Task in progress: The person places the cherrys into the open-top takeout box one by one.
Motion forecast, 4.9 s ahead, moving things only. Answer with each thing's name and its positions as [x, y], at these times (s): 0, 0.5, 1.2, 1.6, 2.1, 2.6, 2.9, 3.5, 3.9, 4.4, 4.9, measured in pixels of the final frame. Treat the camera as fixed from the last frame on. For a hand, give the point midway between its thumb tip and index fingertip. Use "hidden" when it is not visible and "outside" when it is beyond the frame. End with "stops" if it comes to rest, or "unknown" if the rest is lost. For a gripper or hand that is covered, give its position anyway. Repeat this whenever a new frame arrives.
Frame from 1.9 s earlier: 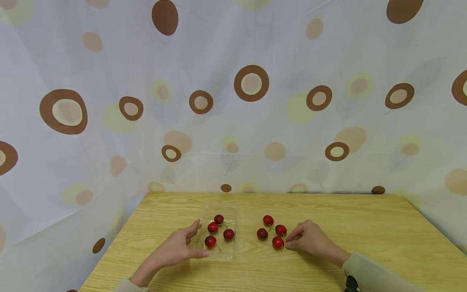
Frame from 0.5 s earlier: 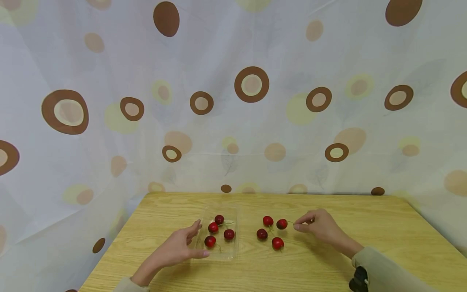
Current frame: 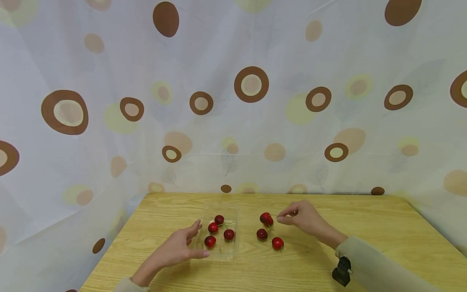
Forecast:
red cherry with dark end: [265, 217] [244, 215] [223, 219] [218, 223] [216, 226] [215, 227] [219, 233] stops
right hand: [281, 216] [261, 213] [240, 216] [235, 219] [233, 221] [231, 223] [230, 223] [261, 216] [282, 228] [288, 243] [285, 245]

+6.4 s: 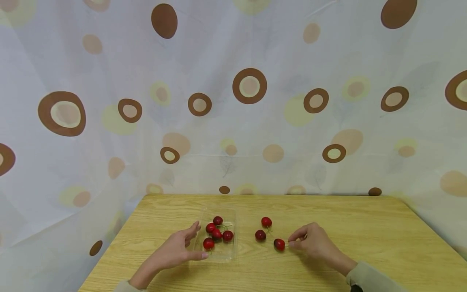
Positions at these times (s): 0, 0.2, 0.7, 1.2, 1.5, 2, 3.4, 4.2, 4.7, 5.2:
bright red cherry: [279, 244] [279, 244] [275, 241] [261, 230] [250, 225] [229, 224] [218, 238] [217, 240] [220, 248] [220, 248]
right hand: [292, 240] [292, 238] [288, 235] [275, 224] [264, 220] [245, 218] [229, 230] [228, 233] [250, 221] [282, 226]

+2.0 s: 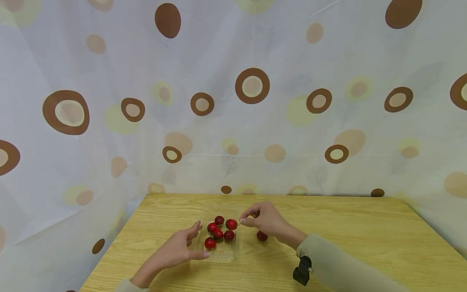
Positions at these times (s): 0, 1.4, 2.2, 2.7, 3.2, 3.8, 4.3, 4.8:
bright red cherry: [231, 224] [219, 237] [219, 239] [222, 248] stops
right hand: [246, 218] [231, 230] [230, 233] [252, 221] [283, 227] [280, 231] stops

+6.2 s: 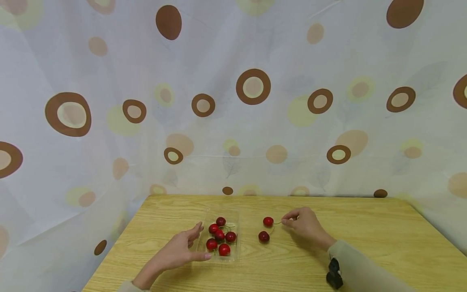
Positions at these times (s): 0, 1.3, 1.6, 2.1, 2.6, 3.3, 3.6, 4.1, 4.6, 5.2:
red cherry: [268, 221] [239, 222] [231, 226] [223, 234] [212, 243] [216, 253] stops
right hand: [285, 219] [260, 215] [251, 219] [243, 225] [232, 231] [253, 220] [276, 219] [279, 224] [277, 226] [279, 228]

